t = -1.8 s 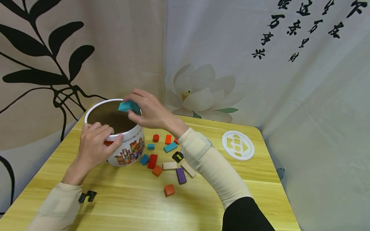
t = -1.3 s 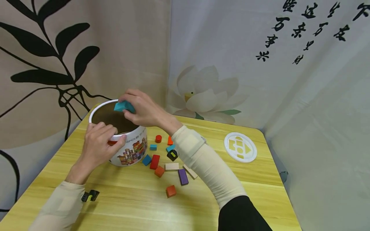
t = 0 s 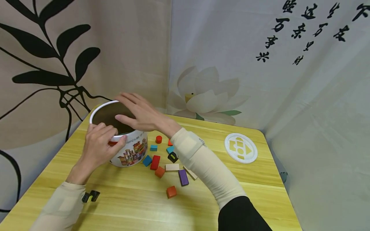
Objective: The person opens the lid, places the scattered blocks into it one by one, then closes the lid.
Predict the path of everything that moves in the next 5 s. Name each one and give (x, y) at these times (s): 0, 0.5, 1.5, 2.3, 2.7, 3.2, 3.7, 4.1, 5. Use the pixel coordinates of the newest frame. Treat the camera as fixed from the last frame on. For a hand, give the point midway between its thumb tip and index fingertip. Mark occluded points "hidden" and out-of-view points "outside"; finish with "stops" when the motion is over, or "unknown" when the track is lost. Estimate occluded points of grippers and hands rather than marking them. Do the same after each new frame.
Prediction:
plain wooden rectangular block: (191, 173) (191, 173) (191, 173) (191, 173) (189, 170) (192, 169) (194, 170) (196, 161) (177, 138)
right hand: (113, 108) (130, 114) (177, 151) (185, 166) (186, 169) (188, 170) (191, 170) (191, 162) (171, 138)

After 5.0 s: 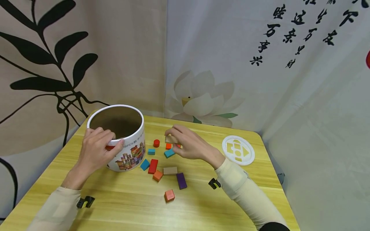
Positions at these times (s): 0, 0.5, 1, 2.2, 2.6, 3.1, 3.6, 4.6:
plain wooden rectangular block: (172, 139) (147, 126) (127, 118) hidden hidden hidden hidden hidden
right hand: (168, 141) (143, 127) (122, 118) (136, 124) (164, 135) (178, 158) (180, 174) (184, 178)

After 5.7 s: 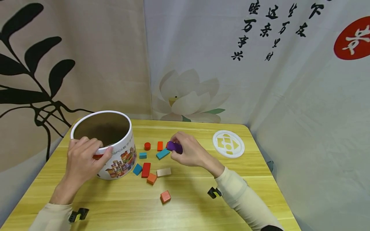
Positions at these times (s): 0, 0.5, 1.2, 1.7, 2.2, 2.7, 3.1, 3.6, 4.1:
purple rectangular block: (174, 147) (161, 137) (139, 130) (122, 121) (106, 120) (98, 132) hidden hidden hidden
right hand: (170, 148) (156, 138) (134, 131) (116, 123) (100, 120) (95, 121) (96, 120) (111, 119) (140, 121)

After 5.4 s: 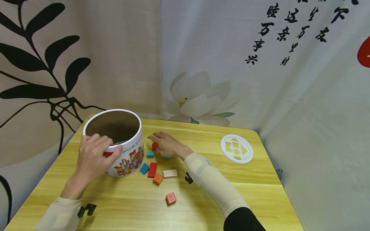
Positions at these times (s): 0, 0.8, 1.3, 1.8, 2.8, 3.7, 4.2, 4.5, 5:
red cylinder block: (155, 146) (157, 148) (162, 146) (165, 144) (149, 122) (120, 121) hidden hidden hidden
right hand: (150, 144) (153, 150) (157, 148) (161, 146) (146, 124) (116, 123) (108, 120) (106, 120) (115, 122)

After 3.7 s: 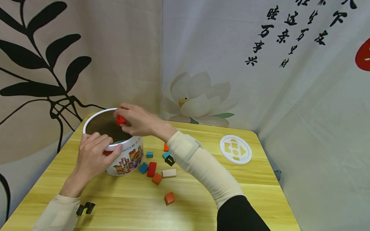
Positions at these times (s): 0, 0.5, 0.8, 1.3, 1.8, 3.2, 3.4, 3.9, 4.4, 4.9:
red cube block: hidden hidden hidden hidden hidden (174, 147) (175, 148) (180, 150) (180, 143) (168, 130)
right hand: (117, 122) (108, 119) (106, 118) (115, 121) (145, 126) (173, 149) (173, 150) (175, 152) (174, 146) (163, 133)

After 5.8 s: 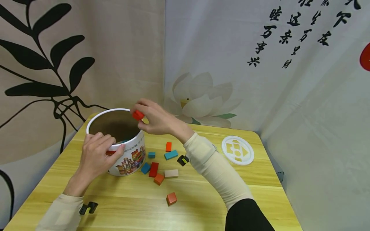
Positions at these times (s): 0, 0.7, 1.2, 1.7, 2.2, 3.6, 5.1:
red cube block: (138, 115) (119, 125) hidden hidden hidden hidden hidden
long teal rectangular block: (171, 155) (171, 155) (171, 155) (171, 155) (171, 155) (170, 155) (171, 139)
right hand: (133, 118) (114, 120) (112, 117) (120, 118) (142, 123) (167, 156) (167, 140)

